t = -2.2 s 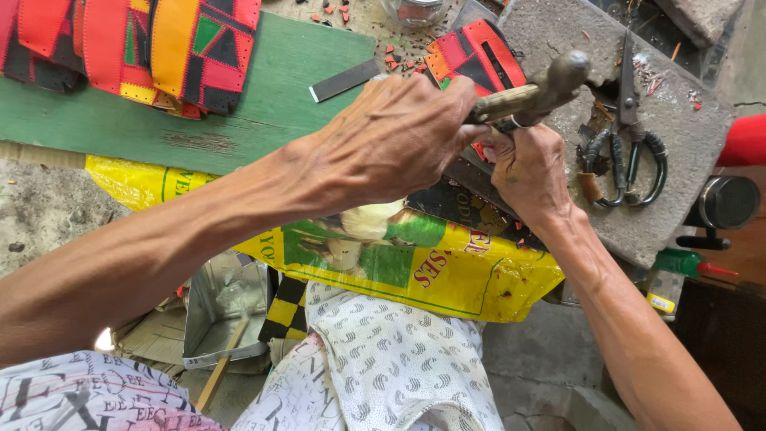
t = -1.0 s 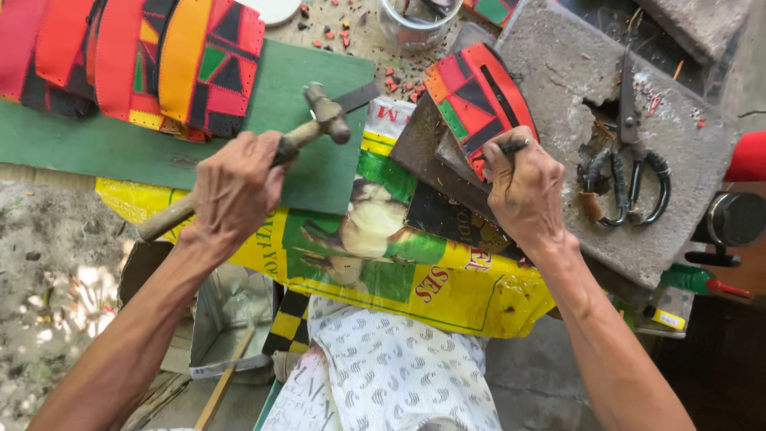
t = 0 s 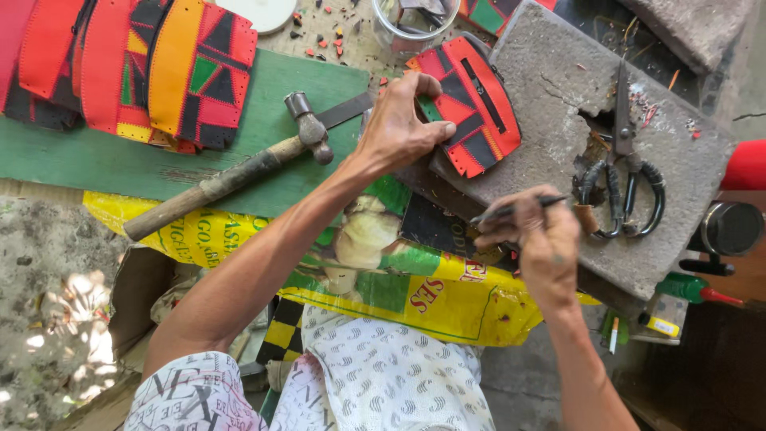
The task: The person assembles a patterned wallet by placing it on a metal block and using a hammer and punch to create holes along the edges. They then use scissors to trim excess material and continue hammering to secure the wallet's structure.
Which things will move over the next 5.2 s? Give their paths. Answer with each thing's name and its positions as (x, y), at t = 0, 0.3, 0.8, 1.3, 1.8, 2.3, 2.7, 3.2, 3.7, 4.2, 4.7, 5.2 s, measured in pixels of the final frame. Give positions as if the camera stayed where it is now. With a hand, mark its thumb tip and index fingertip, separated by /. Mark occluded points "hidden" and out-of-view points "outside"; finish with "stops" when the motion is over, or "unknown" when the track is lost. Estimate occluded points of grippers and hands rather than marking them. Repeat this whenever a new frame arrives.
wooden-handled ball-peen hammer: (245, 171) (245, 171) (245, 171) (245, 171) (245, 171) (245, 171) (245, 171) (246, 171) (485, 170) (505, 154) (543, 111) (373, 152)
dark metal hole punch: (515, 211) (521, 151) (517, 138) (524, 165) (513, 163) (510, 163) (507, 158) (503, 160) (502, 160) (501, 160) (500, 160) (505, 148)
left hand: (446, 123)/(431, 88) (451, 125)/(433, 89) (464, 145)/(433, 86) (463, 140)/(434, 86) (464, 140)/(436, 88) (461, 138)/(434, 86) (406, 137)/(395, 81) (301, 155)/(278, 144) (482, 188)/(458, 160) (499, 165)/(461, 147) (536, 134)/(504, 113) (413, 154)/(397, 149)
right hand: (521, 196)/(506, 205) (536, 140)/(522, 151) (533, 126)/(517, 136) (512, 161)/(510, 160) (497, 157)/(499, 159) (493, 157)/(494, 161) (479, 156)/(491, 161) (478, 154)/(489, 160) (483, 159)/(483, 152) (479, 163)/(487, 156) (484, 157)/(484, 148) (483, 155)/(489, 155)

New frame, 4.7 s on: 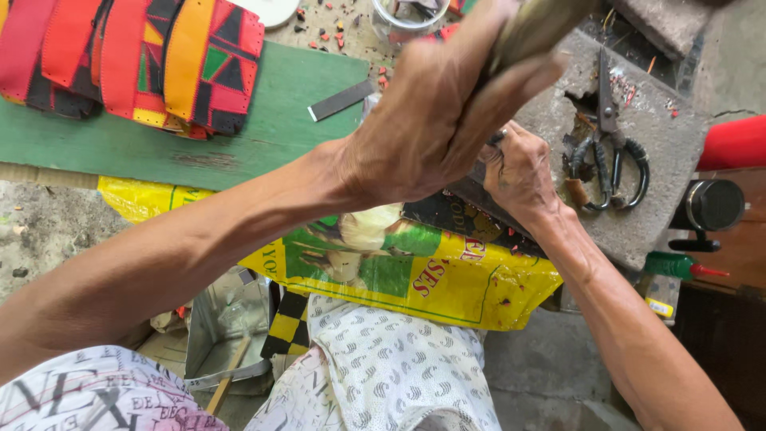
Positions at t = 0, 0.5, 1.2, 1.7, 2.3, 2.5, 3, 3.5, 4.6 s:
wooden-handled ball-peen hammer: (527, 36) (378, 130) (381, 134) (382, 133) (460, 107) (502, 80) (469, 108) (414, 124) (404, 128)
left hand: (524, 80)/(496, 69) (414, 134)/(398, 131) (410, 136)/(396, 127) (411, 140)/(397, 127) (467, 121)/(443, 103) (492, 122)/(458, 96) (467, 114)/(463, 87) (414, 137)/(404, 131) (418, 135)/(403, 127)
right hand: (479, 137)/(478, 129) (478, 136)/(484, 136) (492, 130)/(490, 134) (484, 127)/(490, 131) (473, 123)/(482, 123) (475, 123)/(484, 121) (476, 127)/(480, 130) stops

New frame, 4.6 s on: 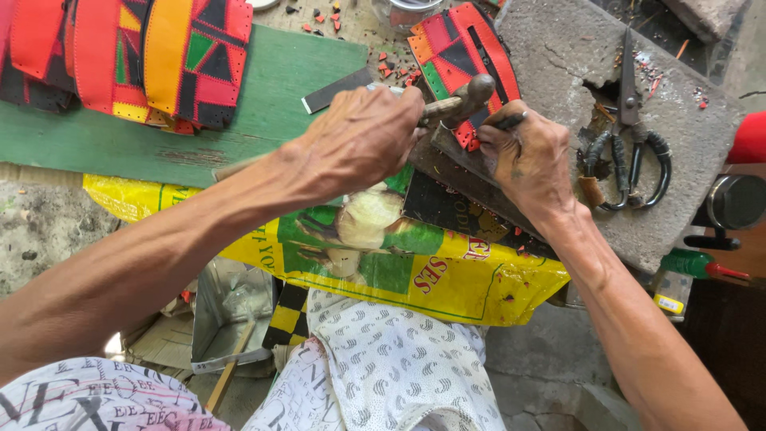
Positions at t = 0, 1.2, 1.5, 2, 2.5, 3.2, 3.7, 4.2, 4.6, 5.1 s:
wooden-handled ball-peen hammer: (401, 120) (265, 140) (235, 149) (226, 153) (226, 153) (226, 153) (226, 153) (226, 153) (229, 161) (290, 160)
dark metal hole punch: (505, 123) (526, 105) (451, 267) (550, 145) (541, 98) (546, 87) (508, 116) (506, 118) (499, 117) (490, 117)
red patchwork leather wallet: (464, 65) (464, 65) (464, 65) (497, 101) (515, 96) (501, 99) (508, 91) (497, 108) stops
left hand: (415, 130)/(398, 121) (297, 146)/(281, 128) (334, 135)/(322, 111) (460, 89)/(478, 85) (460, 77)/(472, 83) (452, 119)/(483, 105) (456, 120)/(479, 111) (360, 110)/(367, 74) (316, 154)/(299, 117) (357, 141)/(332, 133)
right hand: (484, 121)/(492, 127) (514, 94)/(510, 115) (456, 212)/(441, 209) (551, 130)/(537, 149) (545, 85)/(540, 96) (544, 75)/(539, 82) (487, 113)/(495, 117) (486, 111)/(491, 120) (477, 112)/(484, 122) (462, 118)/(477, 123)

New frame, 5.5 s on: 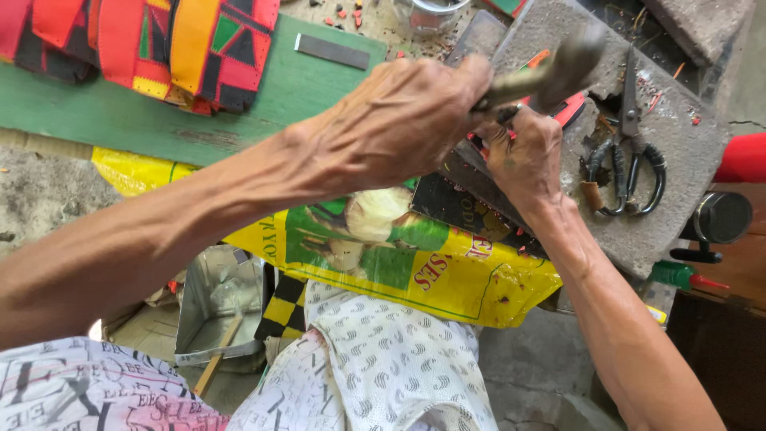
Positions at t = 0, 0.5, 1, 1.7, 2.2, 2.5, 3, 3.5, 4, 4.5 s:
wooden-handled ball-peen hammer: (497, 91) (523, 84) (433, 103) (406, 127) (406, 123) (424, 111) (496, 71) (516, 71) (560, 66) (643, 17)
dark metal hole punch: (504, 115) (498, 119) (493, 123) (510, 129) (508, 125) (505, 124) (505, 120) (520, 118) hidden hidden
left hand: (485, 116)/(468, 91) (514, 103)/(492, 78) (436, 121)/(409, 113) (415, 136)/(410, 124) (408, 141)/(404, 125) (427, 127)/(404, 124) (503, 106)/(469, 80) (509, 111)/(475, 83) (519, 115)/(490, 85) (574, 82)/(611, 44)
right hand: (476, 119)/(481, 116) (490, 122)/(493, 124) (469, 123)/(485, 124) (496, 119)/(496, 128) (488, 122)/(493, 127) (483, 120)/(493, 127) (485, 118)/(492, 116) (501, 122)/(497, 120) (502, 123)/(504, 127) (492, 127)/(497, 128)

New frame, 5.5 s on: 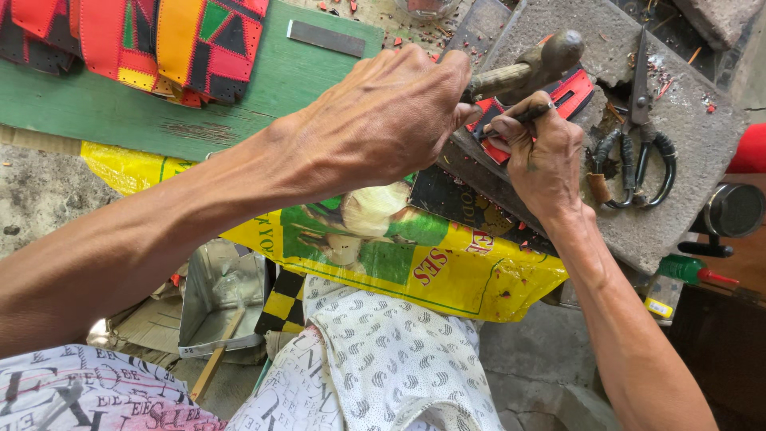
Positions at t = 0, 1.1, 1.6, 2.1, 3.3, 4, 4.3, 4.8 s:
wooden-handled ball-peen hammer: (476, 89) (609, 15) (481, 92) (423, 127) (424, 126) (525, 88) (580, 57) (606, 51)
left hand: (468, 112)/(439, 88) (567, 78)/(564, 40) (598, 73)/(605, 29) (433, 140)/(407, 126) (422, 147)/(404, 129) (508, 124)/(464, 107) (549, 107)/(508, 83) (531, 122)/(505, 95)
right hand: (498, 114)/(506, 121) (512, 121)/(513, 124) (499, 123)/(503, 115) (492, 119)/(503, 122) (505, 123)/(512, 130) (495, 128)/(507, 125) (506, 125)/(512, 126) (510, 129)/(512, 124)

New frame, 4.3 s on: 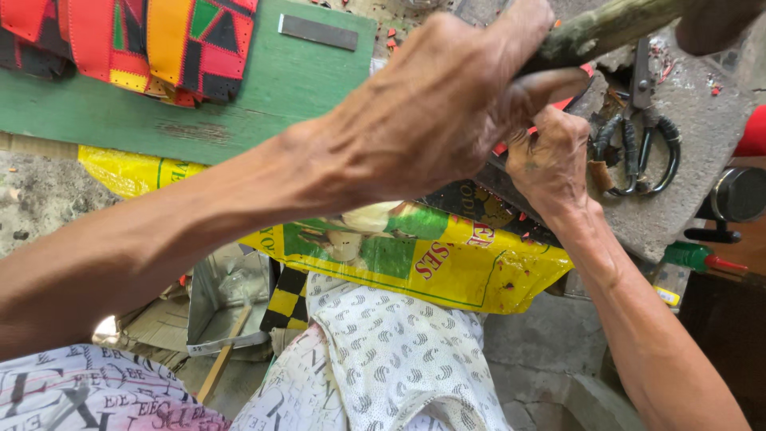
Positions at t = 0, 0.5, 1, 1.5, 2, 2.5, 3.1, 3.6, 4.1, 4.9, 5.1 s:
wooden-handled ball-peen hammer: (574, 42) (604, 36) (386, 95) (281, 123) (260, 137) stops
dark metal hole punch: hidden hidden hidden (520, 112) (512, 149) (479, 169) (500, 183) (519, 177) (517, 179) (526, 185) (540, 197)
red patchwork leather wallet: (563, 96) (563, 96) (563, 96) (563, 96) (473, 218) (443, 239) (420, 226) (436, 205) (437, 206) (449, 204) (466, 204)
left hand: (545, 95)/(503, 73) (528, 112)/(500, 85) (605, 61)/(649, 15) (316, 130)/(299, 110) (463, 202)/(464, 146) (459, 206)/(472, 181) (420, 146)/(431, 159) (424, 166)/(416, 155) (417, 155)/(422, 155) (429, 188)/(433, 163) (436, 187)/(449, 166)
right hand: (504, 117)/(510, 118) (508, 121)/(510, 116) (493, 126)/(508, 115) (498, 114)/(512, 120) (533, 134)/(508, 151) (493, 158)/(471, 168) (475, 196)/(473, 188) (492, 182)/(492, 180) (493, 185)/(499, 180) (496, 190)/(501, 183) (508, 192)/(517, 184)

